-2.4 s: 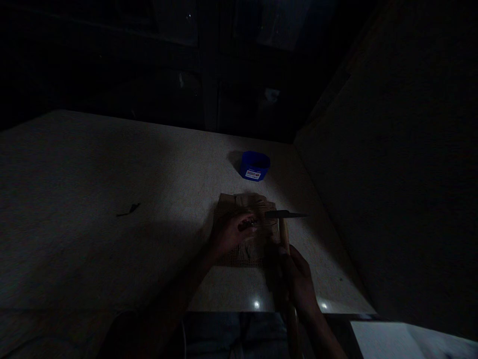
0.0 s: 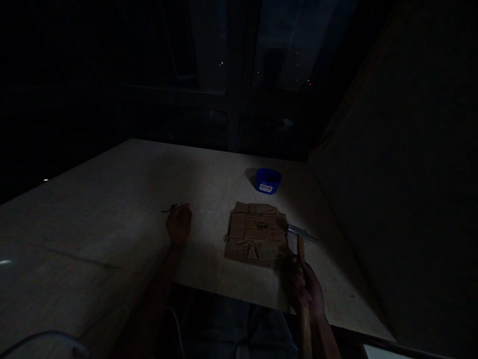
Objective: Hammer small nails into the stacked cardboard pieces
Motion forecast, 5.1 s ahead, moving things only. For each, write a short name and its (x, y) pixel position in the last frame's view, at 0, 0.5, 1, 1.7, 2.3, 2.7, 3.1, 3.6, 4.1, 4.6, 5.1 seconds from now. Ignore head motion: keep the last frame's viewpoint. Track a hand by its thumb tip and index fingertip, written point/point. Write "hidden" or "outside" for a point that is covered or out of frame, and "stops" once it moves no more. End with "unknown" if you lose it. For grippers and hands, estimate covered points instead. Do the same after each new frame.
hammer with wooden handle: (301, 261) (301, 261) (299, 263) (299, 258) (297, 256) (296, 256) (293, 247) (273, 242) (278, 241) (283, 244) (292, 257)
small dark nail: (165, 210) (163, 215) (214, 214) (256, 220) (258, 223) (257, 224) (257, 224) hidden hidden hidden hidden
left hand: (189, 211)/(189, 206) (162, 215)/(165, 215) (212, 213)/(211, 211) (256, 222)/(255, 214) (256, 224)/(258, 220) (255, 226)/(258, 223) (255, 227)/(257, 222) (255, 229)/(256, 222) (256, 229)/(256, 223) (256, 228)/(258, 222) (233, 207)/(234, 200)
right hand: (300, 259)/(295, 262) (298, 261)/(295, 265) (296, 259)/(291, 263) (297, 259)/(291, 261) (295, 257)/(290, 259) (294, 255)/(288, 261) (289, 247)/(282, 254) (270, 242)/(267, 251) (272, 243)/(267, 247) (279, 247)/(275, 253) (285, 262)/(284, 271)

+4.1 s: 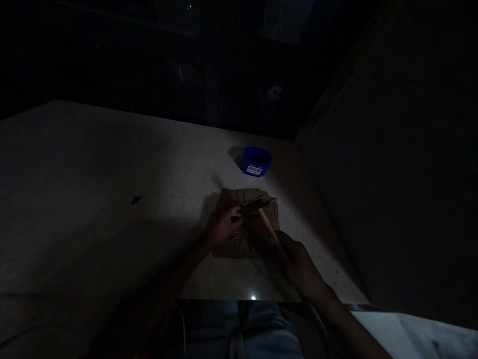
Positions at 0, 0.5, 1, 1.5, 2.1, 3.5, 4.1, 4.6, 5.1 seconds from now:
hammer with wooden handle: (273, 234) (279, 237) (289, 250) (282, 256) (286, 265) (278, 245) (279, 246) (278, 237) (268, 236)
small dark nail: (137, 199) (137, 199) (137, 199) (137, 199) (133, 200) (244, 215) (245, 216) (242, 216) hidden
left hand: (245, 219)/(244, 211) (245, 218)/(247, 210) (218, 197)/(219, 188) (138, 210)/(130, 205) (131, 202)/(134, 204) (241, 215)/(245, 216) (242, 217)/(246, 218) (239, 219)/(243, 221) (240, 219)/(241, 224)
right hand: (268, 239)/(260, 241) (276, 243)/(269, 246) (283, 258)/(279, 264) (276, 265)/(271, 263) (281, 282)/(275, 277) (275, 250)/(270, 255) (276, 250)/(270, 255) (274, 242)/(267, 247) (265, 241)/(259, 248)

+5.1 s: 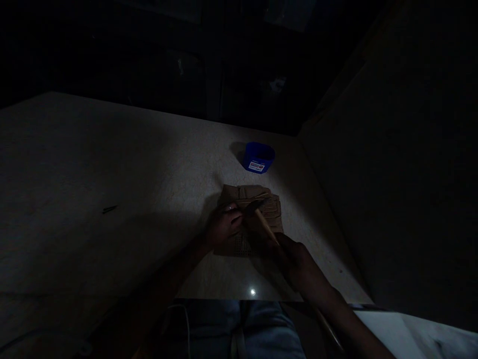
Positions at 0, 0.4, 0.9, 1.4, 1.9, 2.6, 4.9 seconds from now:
hammer with wooden handle: (271, 235) (272, 235) (279, 232) (287, 242) (287, 256) (296, 275) hidden
small dark nail: (109, 211) (109, 211) (109, 211) (109, 211) (109, 211) (110, 216) (124, 230)
left hand: (241, 217)/(243, 221) (240, 218)/(242, 223) (242, 217)/(244, 221) (243, 216)/(247, 213) (187, 200)/(191, 191) (106, 213)/(109, 212) (126, 235)/(126, 236)
right hand: (268, 240)/(261, 247) (269, 240)/(260, 241) (276, 238)/(268, 242) (284, 245)/(277, 251) (287, 263)/(279, 271) (290, 297)/(283, 285) unknown

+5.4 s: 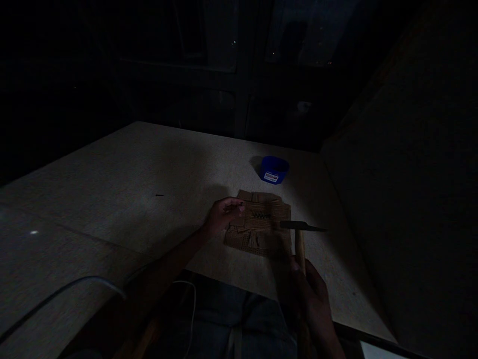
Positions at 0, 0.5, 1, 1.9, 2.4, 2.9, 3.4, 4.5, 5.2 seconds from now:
hammer with wooden handle: (300, 257) (289, 242) (290, 244) (290, 243) (277, 230) (278, 227) (269, 231) (283, 237) (288, 255)
small dark nail: (243, 206) (252, 210) (253, 211) (252, 213) hidden hidden hidden hidden hidden
left hand: (245, 209)/(243, 205) (251, 212)/(253, 212) (251, 213)/(254, 216) (253, 216)/(256, 217) (252, 218)/(253, 220) (251, 218)/(254, 221) (250, 218)/(249, 224) (251, 218)/(254, 218) (201, 195)/(206, 188)
right hand: (292, 262)/(287, 265) (281, 244)/(279, 254) (281, 243)/(280, 256) (282, 242)/(281, 251) (271, 231)/(265, 235) (270, 227)/(265, 233) (266, 232)/(262, 240) (278, 240)/(274, 251) (280, 262)/(278, 264)

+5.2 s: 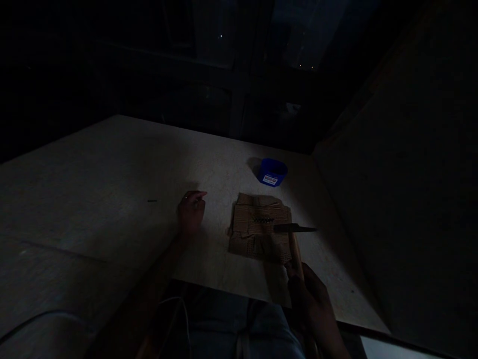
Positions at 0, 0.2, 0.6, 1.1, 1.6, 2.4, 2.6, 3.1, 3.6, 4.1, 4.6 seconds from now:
hammer with wooden handle: (297, 260) (293, 266) (295, 273) (296, 280) (298, 273) (290, 253) (290, 252) (284, 239) (283, 236) (275, 238) (280, 238)
small dark nail: (152, 200) (153, 201) (154, 203) (168, 196) (242, 213) (254, 217) (254, 218) hidden hidden hidden hidden
left hand: (201, 200)/(206, 193) (153, 204)/(153, 195) (151, 204)/(154, 202) (166, 195)/(165, 196) (242, 213)/(240, 210) (252, 219)/(253, 216) (252, 221)/(253, 217) stops
right hand: (290, 269)/(285, 269) (287, 277)/(282, 275) (290, 291)/(284, 286) (291, 295)/(284, 293) (293, 282)/(286, 282) (283, 256)/(279, 261) (285, 256)/(279, 261) (281, 243)/(274, 248) (277, 240)/(270, 242) (271, 242)/(265, 244) (275, 239)/(269, 240)

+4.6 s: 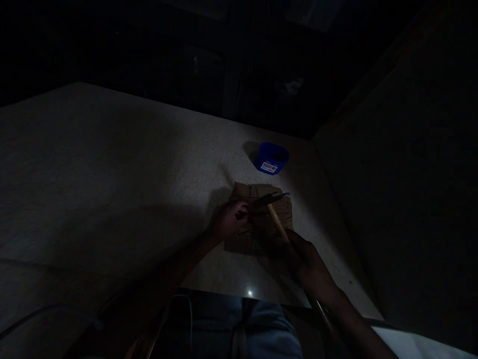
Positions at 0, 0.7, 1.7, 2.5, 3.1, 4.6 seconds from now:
hammer with wooden handle: (282, 234) (288, 239) (318, 263) (329, 268) (333, 270) (336, 274)
left hand: (247, 216)/(250, 207) (253, 214)/(255, 213) (232, 208)/(235, 198) (220, 254)/(225, 244) (226, 251)/(230, 241) (221, 246)/(224, 241)
right hand: (277, 237)/(268, 236) (282, 242)/(273, 240) (315, 271)/(305, 271) (327, 272)/(317, 273) (330, 274)/(320, 275) (334, 277)/(325, 274)

